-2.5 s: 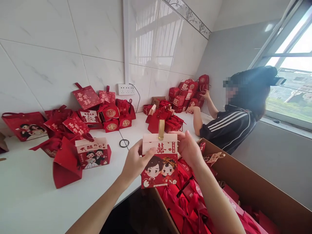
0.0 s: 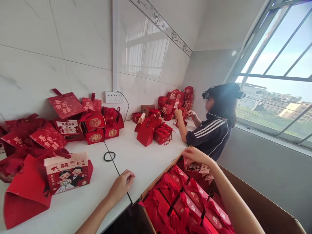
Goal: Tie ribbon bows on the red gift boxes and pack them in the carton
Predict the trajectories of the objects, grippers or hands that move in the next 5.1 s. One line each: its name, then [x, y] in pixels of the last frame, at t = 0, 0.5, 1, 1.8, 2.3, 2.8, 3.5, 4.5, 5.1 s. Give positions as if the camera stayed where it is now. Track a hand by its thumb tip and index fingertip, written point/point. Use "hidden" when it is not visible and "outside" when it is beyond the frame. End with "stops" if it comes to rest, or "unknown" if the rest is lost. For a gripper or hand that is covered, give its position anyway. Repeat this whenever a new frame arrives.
plain red gift box with window: [145, 133] [143, 138] [144, 189] [140, 170] stops
left hand: [133, 177]/[135, 180] [125, 172]/[128, 174] [148, 168]/[151, 161] [142, 156]/[140, 154] [144, 153]/[146, 150] [141, 158]/[148, 147] [140, 157]/[147, 148] [141, 158]/[148, 155] [141, 157]/[147, 155]
right hand: [181, 156]/[184, 159] [148, 133]/[147, 132] [152, 156]/[149, 155] [149, 157]/[144, 155] stops

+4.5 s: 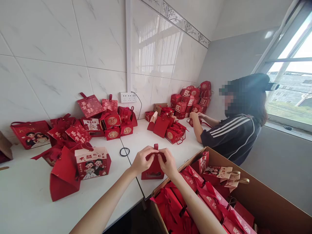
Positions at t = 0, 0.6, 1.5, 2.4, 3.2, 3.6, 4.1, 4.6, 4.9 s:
plain red gift box with window: [153, 166] [153, 165] [153, 166] [174, 173] [215, 168] [267, 186] [248, 199] [235, 197] [235, 197]
left hand: [153, 155]/[159, 152] [153, 154]/[158, 153] [146, 175]/[145, 157] [149, 186]/[159, 164] [164, 173]/[167, 165] [157, 168]/[157, 169] [157, 172]/[158, 174] [156, 174]/[159, 177] [154, 176]/[159, 178]
right hand: [160, 155]/[157, 153] [160, 155]/[157, 154] [161, 158]/[161, 153] [191, 156]/[188, 156] [227, 163]/[220, 164] [300, 203]/[292, 199] [244, 190]/[254, 194] [224, 184]/[233, 186] [180, 145]/[181, 145]

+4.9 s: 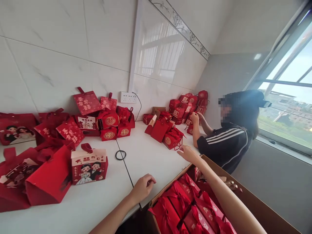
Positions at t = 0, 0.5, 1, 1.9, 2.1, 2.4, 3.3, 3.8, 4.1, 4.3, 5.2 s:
plain red gift box with window: [158, 131] [156, 132] [151, 163] [150, 175] [150, 177] [151, 177] [149, 174] [157, 174] [164, 183] [171, 187] [205, 202]
left hand: [152, 182]/[156, 185] [151, 182]/[156, 184] [135, 160]/[136, 156] [148, 164]/[145, 163] [151, 165]/[147, 162] [152, 158]/[155, 160] [147, 165]/[145, 150] [148, 180]/[148, 163] [159, 178]/[157, 164] [161, 177]/[162, 164] [189, 185]/[188, 176]
right hand: [178, 152]/[180, 152] [158, 127]/[159, 127] [163, 147]/[158, 149] [157, 167]/[151, 161] [156, 164]/[151, 163] [157, 163]/[153, 163] [156, 162]/[154, 163] [169, 165]/[167, 162] [171, 177]/[166, 178] [173, 182]/[169, 184] [219, 197]/[214, 193]

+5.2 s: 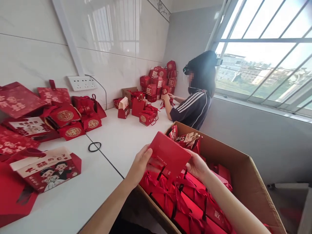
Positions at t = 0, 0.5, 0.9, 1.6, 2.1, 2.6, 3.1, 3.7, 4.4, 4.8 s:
plain red gift box with window: [168, 157] [197, 164] [209, 167] stops
plain red gift box with window: [138, 107] [138, 107] [138, 107] [138, 107] [135, 111] [125, 118] [121, 152] [119, 160] [124, 158] [125, 156]
left hand: [153, 149]/[156, 143] [148, 166]/[147, 161] [143, 164]/[144, 158] [114, 161]/[117, 163] [115, 164]/[119, 163] [105, 158]/[110, 159] [115, 161]/[111, 152] [111, 157]/[108, 145] [125, 141]/[121, 143] [124, 143]/[129, 139]

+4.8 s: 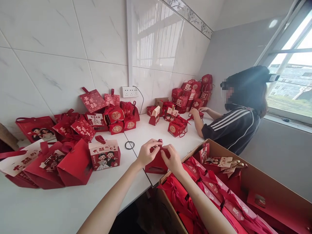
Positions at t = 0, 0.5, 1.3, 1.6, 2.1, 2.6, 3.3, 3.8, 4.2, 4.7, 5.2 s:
plain red gift box with window: [157, 161] [157, 160] [156, 161] [157, 161] [161, 155] [185, 168] [289, 197] [279, 196] [311, 215] [253, 189] [253, 186]
left hand: [159, 147]/[164, 146] [161, 147]/[162, 145] [156, 150]/[163, 145] [157, 150]/[163, 145] [156, 159]/[152, 143] [174, 158]/[171, 150] [174, 170]/[174, 159] [199, 118]/[201, 108] [185, 163]/[185, 156] [180, 169]/[182, 160] [180, 168]/[182, 160]
right hand: [163, 150]/[161, 151] [162, 150]/[161, 151] [163, 150]/[161, 151] [163, 150]/[161, 151] [175, 143]/[172, 144] [187, 163]/[186, 167] [310, 197]/outside [300, 198]/[301, 203] outside [252, 180]/[261, 186] unknown

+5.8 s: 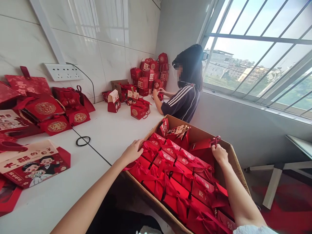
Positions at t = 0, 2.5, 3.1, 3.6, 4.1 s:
plain red gift box with window: [203, 149] hidden [196, 140] [196, 140] hidden
cartoon couple gift box with gold handle: [132, 98] [129, 100] [120, 109] [122, 129] [105, 150]
left hand: [142, 148]/[144, 140] [128, 143]/[129, 143] [122, 136]/[125, 137] [117, 128]/[111, 122] [102, 144]/[103, 146]
right hand: [214, 146]/[214, 148] [129, 98]/[131, 96] [133, 102]/[130, 103] [129, 121]/[123, 120] [113, 137]/[111, 140]

